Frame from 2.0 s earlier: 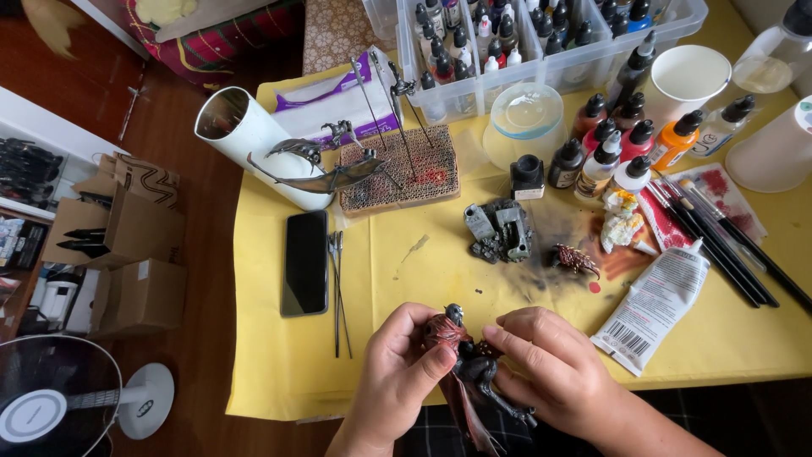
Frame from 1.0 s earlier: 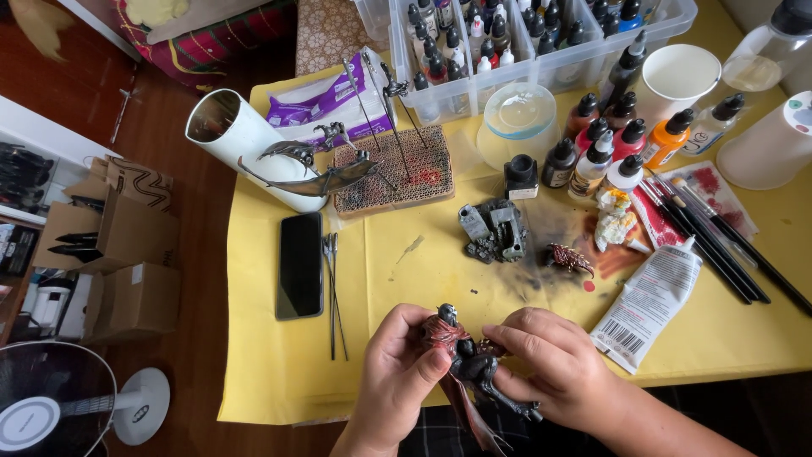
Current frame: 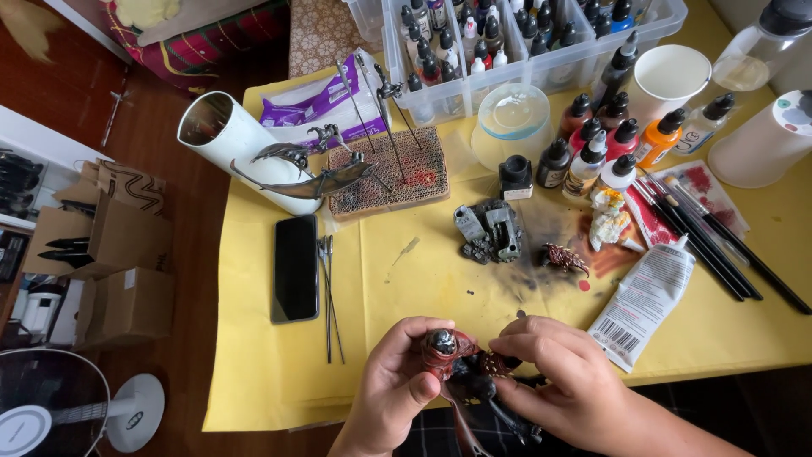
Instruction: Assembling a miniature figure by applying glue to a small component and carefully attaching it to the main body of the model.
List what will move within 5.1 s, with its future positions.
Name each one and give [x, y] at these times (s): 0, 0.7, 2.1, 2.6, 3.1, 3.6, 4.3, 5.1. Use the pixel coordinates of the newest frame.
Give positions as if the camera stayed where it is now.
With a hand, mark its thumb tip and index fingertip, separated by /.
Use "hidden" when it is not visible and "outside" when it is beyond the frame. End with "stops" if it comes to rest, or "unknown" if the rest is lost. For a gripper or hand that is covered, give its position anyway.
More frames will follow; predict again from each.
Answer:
red and black caped miniature figure: [459, 374] [468, 374] [450, 367] [428, 365] [426, 360] [427, 358] [411, 348] [439, 349]
left hand: [435, 382]/[450, 328] [452, 388]/[449, 335] [433, 365]/[435, 337] [406, 361]/[418, 324] [402, 349]/[418, 323] [404, 349]/[418, 321] [377, 328]/[401, 298] [410, 353]/[420, 296]
right hand: [495, 378]/[496, 345] [505, 376]/[497, 346] [478, 373]/[470, 336] [461, 364]/[449, 331] [456, 363]/[445, 337] [458, 361]/[446, 335] [469, 366]/[464, 321] [466, 348]/[452, 329]

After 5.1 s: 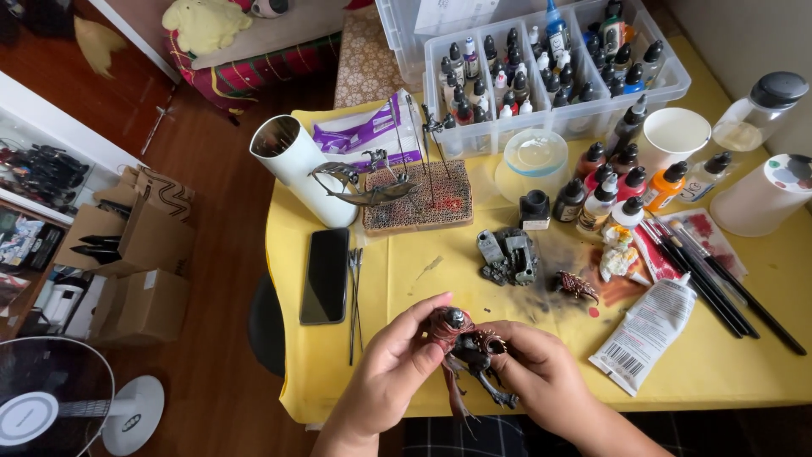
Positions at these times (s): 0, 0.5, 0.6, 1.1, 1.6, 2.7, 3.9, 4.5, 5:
red and black caped miniature figure: [463, 348] [453, 351] [457, 353] [466, 366] [464, 361] [419, 320] [410, 336] stops
small dark miniature component: [434, 126] [434, 126] [434, 126] [434, 126] [434, 126] [434, 126] [436, 125] [483, 100] [477, 319]
thin metal clip stick: [439, 150] [439, 150] [439, 150] [439, 150] [439, 150] [439, 150] [431, 143] [470, 136] hidden
left hand: [440, 345]/[449, 299] [443, 374]/[431, 321] [449, 383]/[431, 326] [464, 396]/[429, 347] [466, 388]/[432, 341] [403, 318]/[402, 283] [396, 252]/[412, 252] [423, 257]/[433, 242] [483, 334]/[492, 335]
right hand: [485, 352]/[472, 336] [511, 354]/[498, 321] [494, 377]/[493, 324] [481, 362]/[481, 331] [482, 359]/[483, 328] [516, 382]/[512, 368] [432, 191]/[430, 172] [456, 168]/[456, 196] [510, 340]/[499, 320]

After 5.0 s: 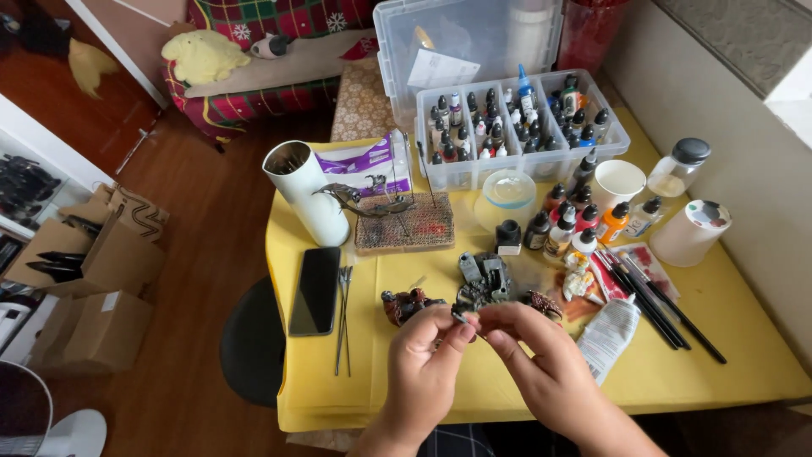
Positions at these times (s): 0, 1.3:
left hand: [469, 324]/[476, 326] [402, 270]/[400, 254]
right hand: [490, 335]/[480, 320] [431, 385]/[437, 384]

